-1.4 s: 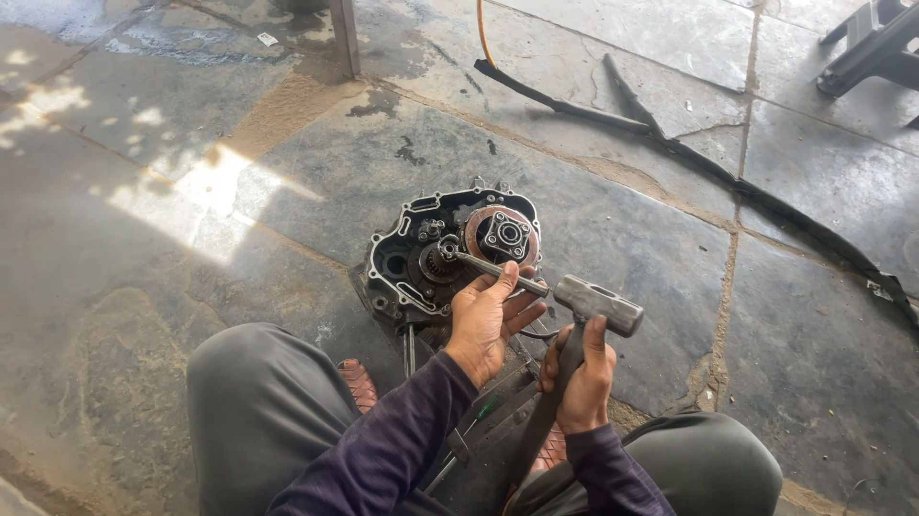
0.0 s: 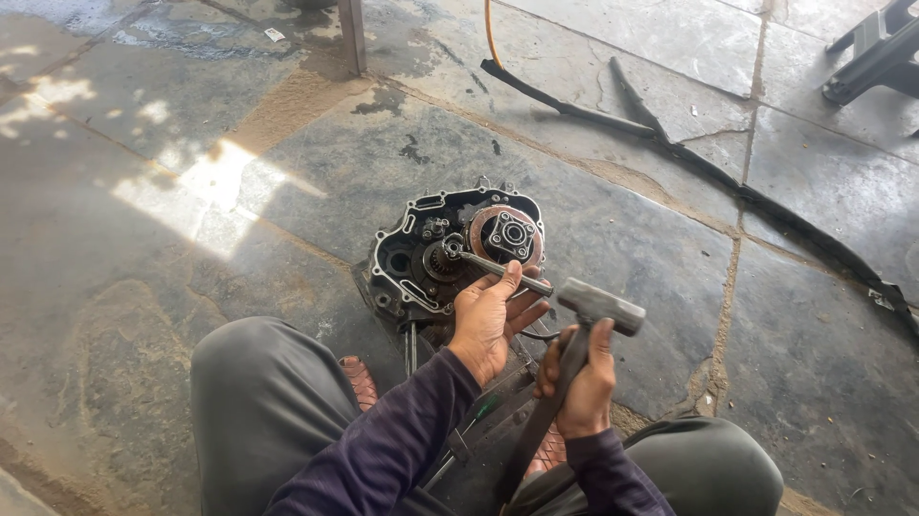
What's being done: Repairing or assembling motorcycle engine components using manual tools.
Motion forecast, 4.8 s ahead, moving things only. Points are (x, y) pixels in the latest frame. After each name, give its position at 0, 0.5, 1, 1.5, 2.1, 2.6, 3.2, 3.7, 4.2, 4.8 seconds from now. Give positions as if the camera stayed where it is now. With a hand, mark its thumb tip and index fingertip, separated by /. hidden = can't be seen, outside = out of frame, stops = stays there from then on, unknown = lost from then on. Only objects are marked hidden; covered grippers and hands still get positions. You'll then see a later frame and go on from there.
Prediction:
left hand: (514, 265)/(523, 271) (509, 262)/(520, 268) (492, 267)/(506, 276) (497, 271)/(508, 281) (493, 270)/(506, 279) (486, 270)/(502, 277) (487, 274)/(500, 281) (486, 274)/(500, 284) (479, 271)/(492, 279) (491, 277)/(504, 284)
right hand: (619, 325)/(562, 343) (616, 318)/(560, 341) (582, 342)/(545, 359) (593, 348)/(552, 360) (572, 374)/(556, 341) (543, 364)/(531, 338) (542, 371)/(534, 341) (550, 375)/(540, 346) (531, 368)/(523, 349) (551, 371)/(544, 341)

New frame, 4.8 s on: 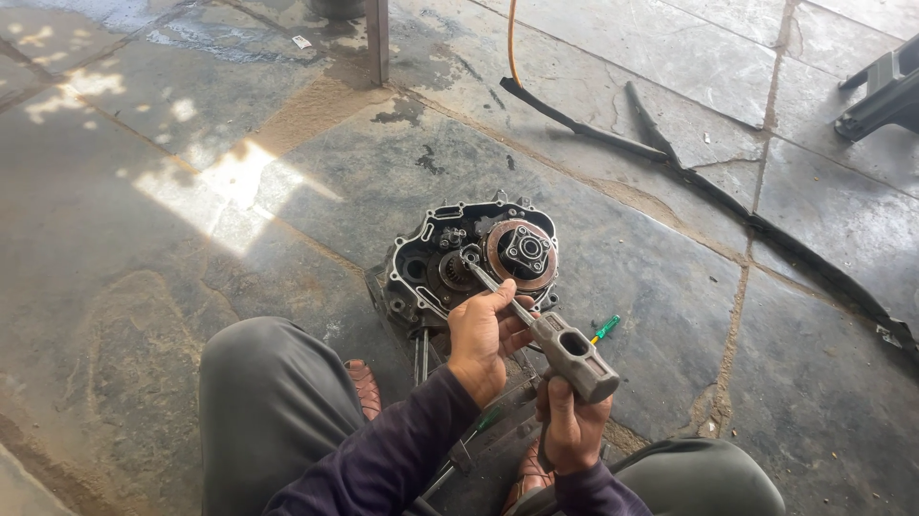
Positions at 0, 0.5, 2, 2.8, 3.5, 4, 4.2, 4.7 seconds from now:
left hand: (507, 283)/(519, 291) (525, 286)/(538, 293) (510, 279)/(520, 286) (522, 273)/(539, 280) (526, 270)/(540, 277) (524, 265)/(542, 269) (523, 272)/(534, 281) (522, 272)/(533, 281)
right hand: (562, 381)/(555, 351) (575, 377)/(563, 365) (583, 362)/(565, 359) (607, 372)/(586, 354) (612, 351)/(584, 354) (630, 321)/(577, 344) (631, 324)/(577, 348) (628, 334)/(577, 355)

